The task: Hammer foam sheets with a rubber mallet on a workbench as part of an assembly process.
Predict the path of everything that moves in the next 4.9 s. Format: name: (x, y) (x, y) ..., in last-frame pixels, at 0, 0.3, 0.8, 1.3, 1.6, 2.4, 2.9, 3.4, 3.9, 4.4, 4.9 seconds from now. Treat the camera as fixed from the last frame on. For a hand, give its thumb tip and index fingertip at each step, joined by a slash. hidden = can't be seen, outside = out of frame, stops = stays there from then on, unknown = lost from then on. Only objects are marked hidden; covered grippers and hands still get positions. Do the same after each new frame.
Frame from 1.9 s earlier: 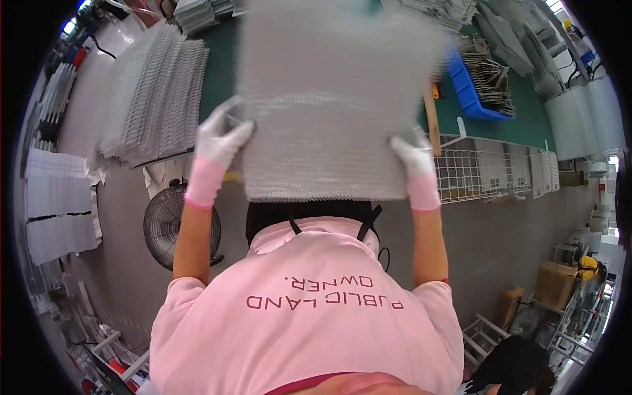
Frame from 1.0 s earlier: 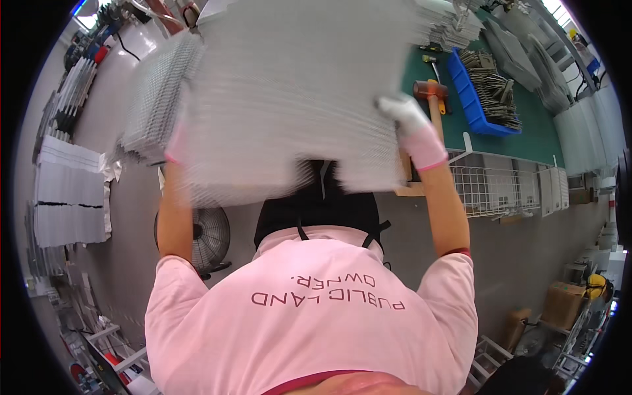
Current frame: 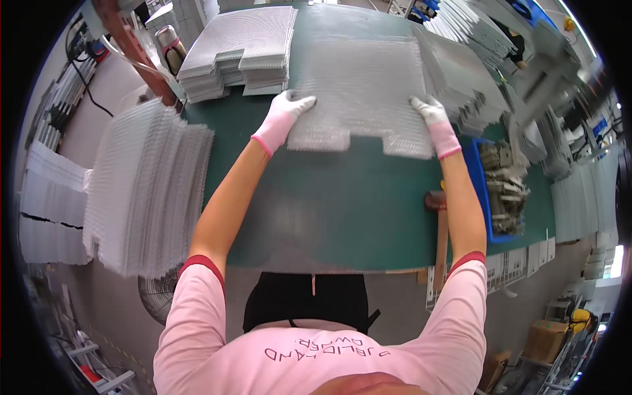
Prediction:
bunch of notched silver mesh sheets: (360, 94) (348, 57) (345, 64) (349, 58) (349, 58) (349, 58) (349, 58) (349, 58) (349, 58) (349, 58) hidden
bunch of notched silver mesh sheets: hidden hidden hidden (123, 196) (128, 184) (105, 187) (87, 167) (36, 137) (321, 195) (335, 179) (336, 189)
wooden-handled rubber mallet: (441, 225) (441, 225) (441, 225) (441, 225) (441, 225) (441, 225) (441, 225) (441, 225) (441, 225) (441, 225) (446, 208)
left hand: (312, 98)/(297, 93) (296, 116)/(291, 109) (268, 218)/(274, 196) (83, 198)/(80, 195) (97, 186)/(94, 188) (116, 261)/(106, 243) (135, 271)/(116, 255) (128, 152)/(125, 141) (135, 256)/(138, 231) (371, 185)/(379, 165) (367, 183)/(379, 168)
right hand: (410, 97)/(412, 95) (382, 67)/(388, 68) (372, 58)/(382, 51) (154, 165)/(159, 161) (127, 177)/(142, 149) (128, 152)/(109, 134) (101, 169)/(97, 146) (63, 97)/(61, 90) (356, 241)/(362, 213) (407, 230)/(424, 230) (433, 239)/(448, 213)

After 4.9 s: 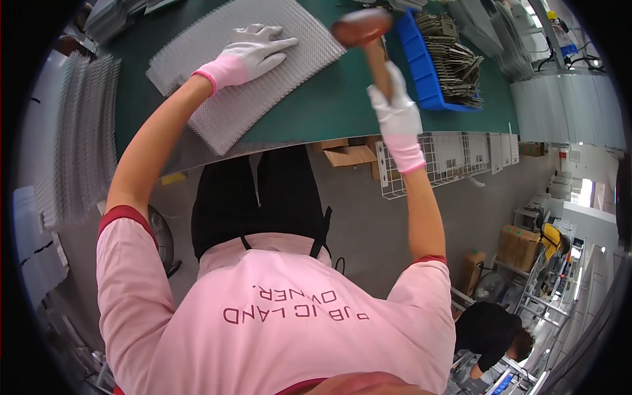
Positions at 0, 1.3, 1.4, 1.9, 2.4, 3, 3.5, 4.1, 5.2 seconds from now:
bunch of notched silver mesh sheets: (247, 69) (248, 72) (245, 73) (248, 71) (267, 53) (265, 59) (268, 55) (269, 48) (271, 70)
wooden-handled rubber mallet: (378, 67) (280, 161) (311, 156) (391, 122) (379, 99) (340, 95) (299, 111) (258, 154) (396, 104)
left hand: (280, 55)/(293, 39) (285, 61)/(299, 37) (259, 78)/(273, 50) (279, 116)/(276, 71) (276, 64)/(287, 52) (271, 59)/(285, 44) (272, 54)/(284, 39) (257, 56)/(263, 31) (281, 76)/(278, 61)
right hand: (369, 103)/(383, 74) (305, 192)/(298, 151) (321, 191)/(328, 149) (367, 174)/(392, 135) (357, 148)/(384, 113) (330, 149)/(347, 107) (302, 158)/(314, 113) (278, 201)/(277, 160) (384, 148)/(405, 115)

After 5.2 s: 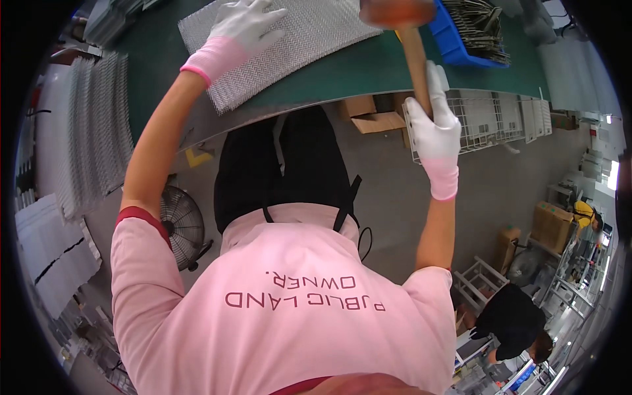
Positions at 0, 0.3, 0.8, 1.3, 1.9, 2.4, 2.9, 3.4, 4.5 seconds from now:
bunch of notched silver mesh sheets: (276, 35) (272, 38) (270, 38) (272, 29) (274, 61) (260, 36) (263, 39) (273, 35) (204, 20)
wooden-handled rubber mallet: (414, 54) (389, 63) (316, 94) (298, 108) (406, 95) (398, 49) (347, 81) (318, 110) (399, 75)
left hand: (287, 39)/(283, 25) (275, 38)/(285, 18) (279, 35)/(287, 16) (280, 32)/(289, 16) (264, 65)/(227, 43) (276, 33)/(295, 19) (279, 37)/(295, 20) (285, 39)/(300, 18) unknown
right hand: (407, 102)/(426, 66) (391, 106)/(402, 69) (334, 145)/(339, 98) (297, 169)/(283, 129) (386, 155)/(410, 117) (396, 109)/(416, 68) (371, 124)/(374, 82) (332, 166)/(319, 127) (290, 69)/(284, 35)

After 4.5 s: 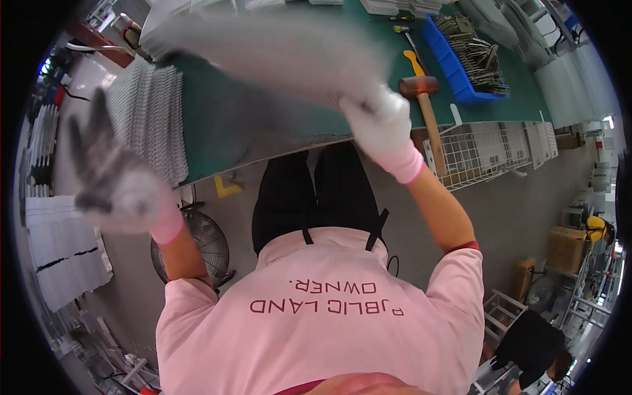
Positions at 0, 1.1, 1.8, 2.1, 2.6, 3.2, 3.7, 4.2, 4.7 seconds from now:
bunch of notched silver mesh sheets: (281, 54) (318, 75) (323, 79) (323, 74) (306, 95) (315, 71) (320, 70) (313, 66) (317, 87)
wooden-handled rubber mallet: (427, 111) (405, 107) (378, 122) (372, 146) (417, 131) (421, 89) (358, 121) (320, 132) (427, 135)
left hand: (128, 151)/(124, 87) (329, 77)/(330, 57) (336, 81)/(333, 58) (309, 62)/(304, 42) (302, 102)/(270, 74) (316, 71)/(286, 60) (315, 65)/(290, 46) (312, 62)/(291, 44) (313, 117)/(300, 73)
right hand: (346, 105)/(344, 77) (414, 126)/(423, 92) (372, 160)/(371, 117) (375, 180)/(376, 137) (411, 164)/(426, 129) (413, 118)/(423, 86) (367, 152)/(365, 109) (333, 173)/(324, 129) (415, 177)/(430, 136)

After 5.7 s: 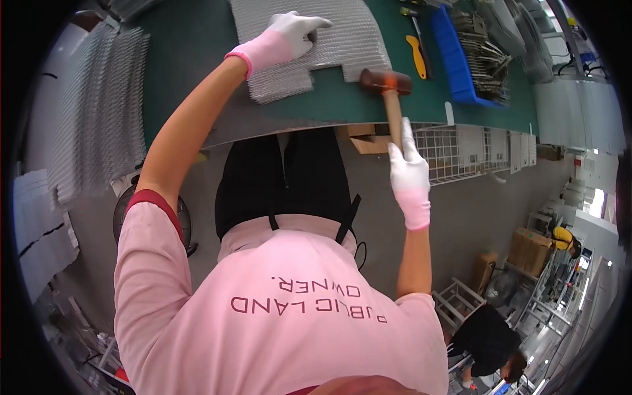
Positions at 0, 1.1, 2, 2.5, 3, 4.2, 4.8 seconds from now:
bunch of notched silver mesh sheets: (308, 35) (294, 48) (266, 65) (266, 60) (271, 62) (305, 42) (303, 43)
wooden-handled rubber mallet: (393, 109) (383, 119) (381, 84) (297, 128) (358, 138) (422, 91) (326, 109)
left hand: (308, 39)/(328, 24) (284, 67)/(287, 35) (309, 54)/(320, 39) (312, 50)/(320, 39) (236, 72)/(233, 31) (326, 72)/(327, 47) (292, 53)/(317, 37)
right hand: (387, 146)/(402, 116) (378, 183)/(398, 145) (372, 138)/(386, 102) (323, 184)/(325, 140) (366, 199)/(382, 158) (395, 145)/(417, 111) (320, 166)/(338, 118)

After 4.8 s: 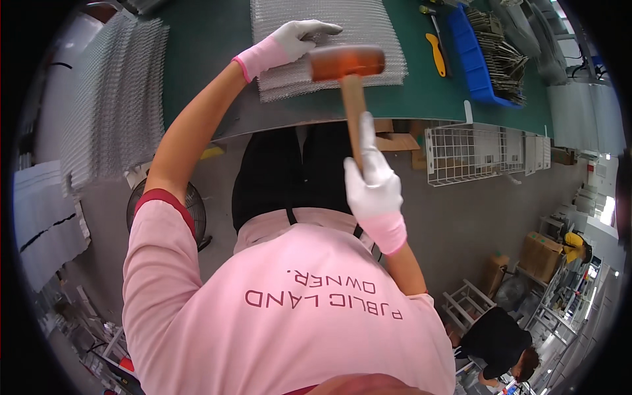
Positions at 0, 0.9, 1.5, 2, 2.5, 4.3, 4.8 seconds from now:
bunch of notched silver mesh sheets: (326, 38) (325, 26) (313, 90) (298, 105) (309, 69) outside outside
wooden-handled rubber mallet: (354, 101) (443, 83) (443, 83) (443, 83) (443, 83) hidden hidden
left hand: (315, 47)/(339, 32) (288, 35)/(265, 38) (269, 90)/(258, 77) (191, 99)/(213, 97) (223, 80)/(243, 80) outside unknown
right hand: (344, 158)/(363, 111) (383, 42)/(401, 37) (397, 101)/(397, 90) (385, 72)/(397, 46) (384, 61)/(381, 56) outside outside

